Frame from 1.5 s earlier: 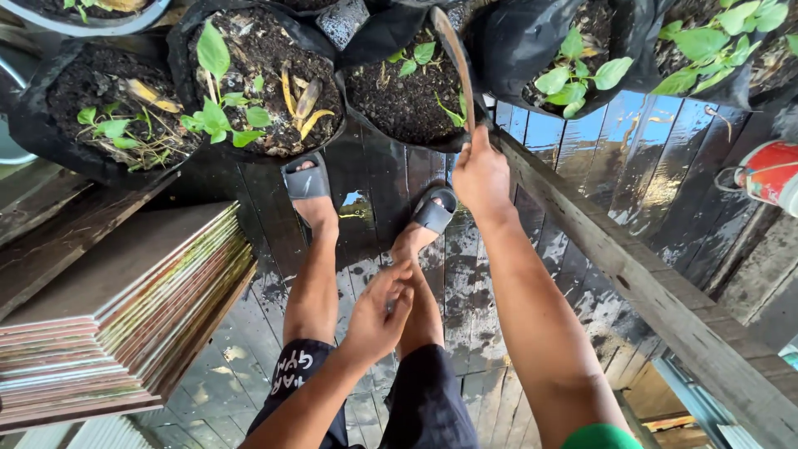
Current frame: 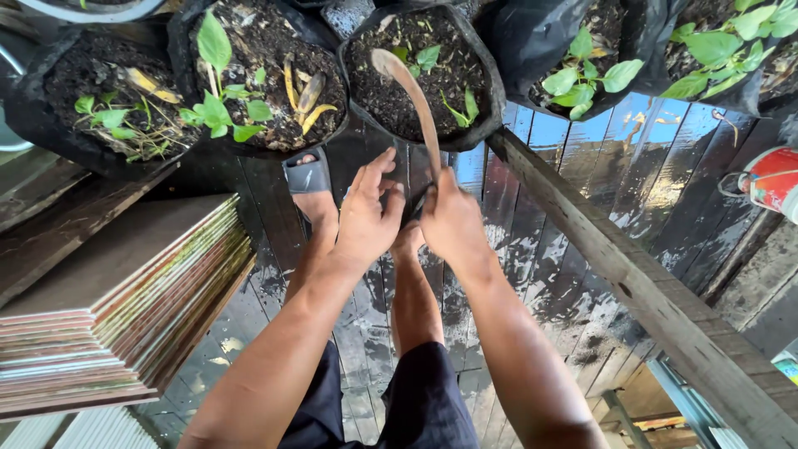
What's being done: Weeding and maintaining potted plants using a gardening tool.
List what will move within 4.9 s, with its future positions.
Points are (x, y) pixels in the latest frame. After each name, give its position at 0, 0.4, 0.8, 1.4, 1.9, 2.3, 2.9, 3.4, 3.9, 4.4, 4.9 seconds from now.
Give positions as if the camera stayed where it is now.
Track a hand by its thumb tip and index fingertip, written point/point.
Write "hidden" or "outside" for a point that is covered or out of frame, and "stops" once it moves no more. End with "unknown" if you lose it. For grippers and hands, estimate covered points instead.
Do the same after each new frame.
rusty curved sickle: (429, 131) (454, 92) (465, 76) (489, 89) (524, 185) (525, 204) (504, 158) (491, 151) (478, 142) (484, 165) (482, 137)
small green seedling: (463, 112) (463, 112) (463, 112) (463, 112) (463, 112) (463, 112) (465, 105) (471, 95) (456, 84) (443, 70) (433, 68)
left hand: (397, 188)/(391, 151) (393, 183)/(386, 143) (385, 199)/(377, 158) (402, 209)/(396, 169) (420, 207)/(416, 171) (448, 137)/(436, 113) (435, 87)/(433, 88) (425, 92)/(430, 79) (445, 112)/(443, 94) (438, 85)/(432, 90) (428, 86)/(424, 99)
right hand: (435, 192)/(438, 177) (447, 149)/(449, 134) (451, 130)/(450, 126) (468, 143)/(467, 141) (494, 246)/(498, 227) (501, 255)/(506, 233) (497, 217)/(509, 192) (480, 196)/(482, 181) (472, 191)/(472, 176) (469, 218)/(475, 197) (470, 197)/(477, 176)

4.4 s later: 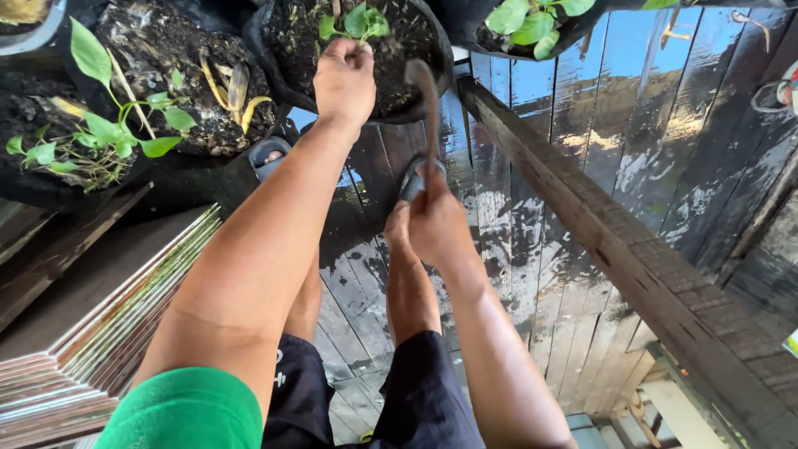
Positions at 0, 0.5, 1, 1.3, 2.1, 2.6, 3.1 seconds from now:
rusty curved sickle: (433, 131) (424, 99) (446, 164) (443, 131) (449, 110) (434, 130) (468, 152)
small green seedling: (369, 27) (357, 27) (356, 32) (358, 34) (364, 38) (369, 48) (395, 40)
left hand: (368, 46)/(366, 54) (357, 49)/(359, 66) (359, 54)/(359, 64) (360, 50)/(357, 57) (370, 60)/(369, 61) (370, 69)/(367, 65) (375, 97)/(371, 79)
right hand: (424, 194)/(431, 169) (423, 171)/(429, 144) (432, 222)/(425, 202) (431, 171)/(416, 161) (438, 172)/(435, 156) (427, 192)/(432, 173) (442, 235)/(439, 205)

